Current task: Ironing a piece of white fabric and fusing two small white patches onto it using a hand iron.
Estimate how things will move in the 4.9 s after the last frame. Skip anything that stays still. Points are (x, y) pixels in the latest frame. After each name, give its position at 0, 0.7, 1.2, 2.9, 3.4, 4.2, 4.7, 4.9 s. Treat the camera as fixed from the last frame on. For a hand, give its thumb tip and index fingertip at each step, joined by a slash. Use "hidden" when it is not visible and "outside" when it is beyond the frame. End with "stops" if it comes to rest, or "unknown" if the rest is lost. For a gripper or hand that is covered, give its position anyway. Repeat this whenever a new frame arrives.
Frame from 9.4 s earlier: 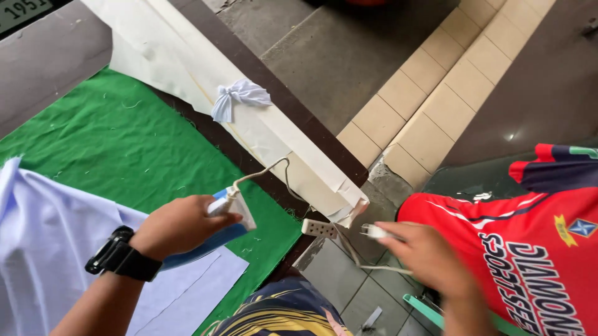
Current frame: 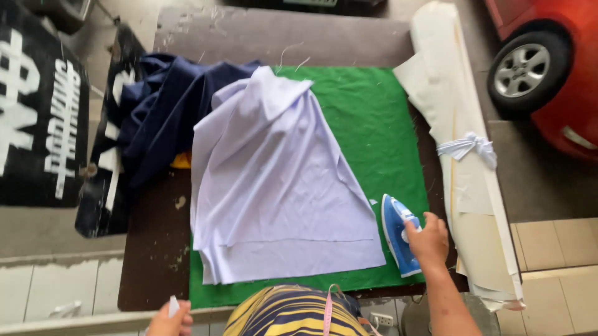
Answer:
large white fabric piece: (278, 187) (278, 182) (277, 184) (274, 176) (277, 185) (288, 196) stops
small white patch: (174, 306) (186, 241) (189, 260) hidden hidden (184, 275) (189, 260) (188, 260)
left hand: (186, 303)/(185, 304) (199, 243)/(193, 247) (203, 264)/(188, 265) unknown
right hand: (408, 227)/(424, 220) (362, 250)/(364, 242) (361, 243)/(362, 245) (366, 250)/(370, 256) (374, 265)/(378, 270) (380, 269)/(388, 261) (364, 244)/(365, 248) (364, 244)/(364, 250)

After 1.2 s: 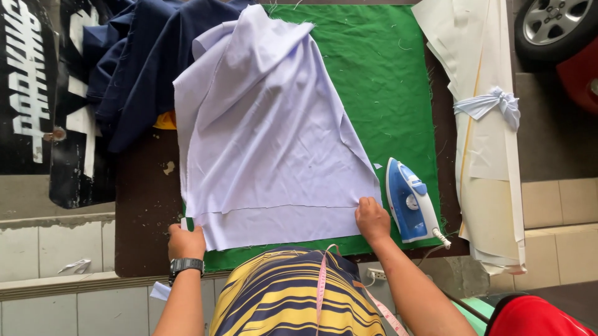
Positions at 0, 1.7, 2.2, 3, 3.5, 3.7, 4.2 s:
large white fabric piece: (273, 145) (270, 135) (273, 145) (284, 158) (283, 157) stops
small white patch: (184, 224) hidden hidden (178, 241) (184, 225) stops
right hand: (362, 206)/(363, 208) (367, 213)/(370, 218) (374, 227)/(378, 232) (380, 231)/(389, 223) (365, 207)/(365, 211) (365, 207)/(365, 212) (366, 193)/(374, 184)

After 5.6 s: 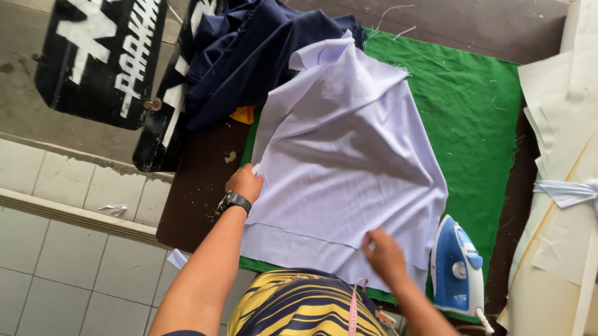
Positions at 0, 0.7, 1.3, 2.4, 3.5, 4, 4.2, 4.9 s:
blue and white hand iron: (457, 269) (457, 269) (457, 269) (474, 284) (475, 290) stops
large white fabric piece: (344, 168) (338, 171) (338, 179) stops
small white patch: (256, 169) (234, 228) (227, 232) (238, 187) (234, 200) (226, 202) (279, 243) (274, 217)
left hand: (260, 176)/(254, 175) (241, 235)/(230, 234) (237, 237)/(231, 240) (249, 191)/(239, 190) (245, 209)/(238, 205) (234, 207)/(232, 198) (270, 217)/(271, 219) (263, 222)/(262, 225)
right hand: (370, 240)/(371, 235) (401, 288)/(402, 294) (411, 296)/(418, 295) (479, 281)/(504, 286) (431, 267)/(436, 266) (393, 261)/(398, 253) (302, 270)/(311, 246) (322, 233)/(322, 227)

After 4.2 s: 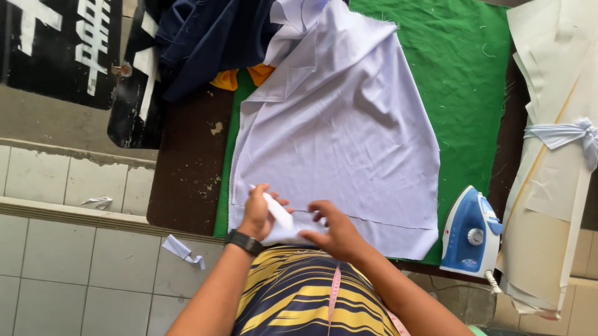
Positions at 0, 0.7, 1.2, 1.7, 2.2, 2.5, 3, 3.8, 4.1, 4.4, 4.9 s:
blue and white hand iron: (473, 235) (473, 235) (473, 235) (473, 235) (473, 235) (473, 235) (472, 232) (373, 216) (358, 207) (367, 213) (349, 200)
small white patch: (278, 210) (267, 186) (263, 186) (265, 184) (272, 188) stops
small white patch: hidden (292, 191) (313, 186) (316, 184) (324, 187) (330, 187) stops
left hand: (266, 184)/(266, 187) (258, 192)/(257, 195) (259, 195)/(237, 185) (294, 214)/(278, 185) (305, 217)/(288, 188) (305, 219)/(292, 188) (334, 231)/(339, 198) (331, 226)/(333, 197) (328, 226)/(333, 197) (326, 225)/(328, 195) (307, 228)/(307, 201)
right hand: (304, 232)/(310, 208) (319, 197)/(318, 191) (345, 196)/(348, 186) (343, 194)/(347, 182) (345, 194)/(350, 183) (350, 195)/(359, 181) (479, 219)/(506, 222) (371, 216)/(381, 199) (356, 208)/(365, 189) (364, 218)/(373, 198) (348, 211)/(352, 188)

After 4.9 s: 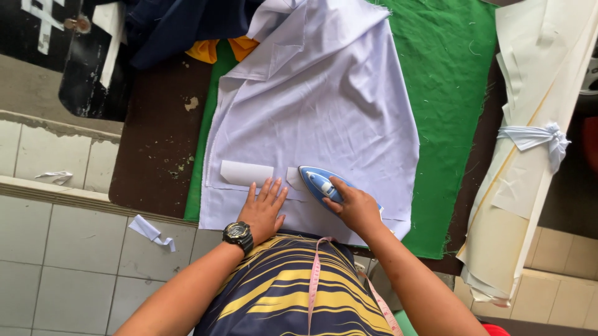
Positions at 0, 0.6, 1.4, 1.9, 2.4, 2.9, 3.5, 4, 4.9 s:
blue and white hand iron: (328, 190) (314, 188) (312, 191) (315, 189) (321, 190) (323, 189) (358, 218) (335, 200) (337, 190)
left hand: (284, 216)/(285, 188) (277, 217)/(281, 190) (272, 215)/(276, 188) (268, 217)/(274, 190) (280, 216)/(281, 180) (291, 219)/(292, 186) (296, 217)/(292, 187) (301, 217)/(308, 185) (295, 221)/(298, 187)
right hand: (326, 201)/(331, 178) (310, 198)/(315, 175) (308, 203)/(315, 180) (308, 199)/(316, 175) (304, 198)/(312, 178) (317, 199)/(328, 179) (353, 220)/(368, 205) (331, 202)/(345, 187) (336, 202)/(340, 179)

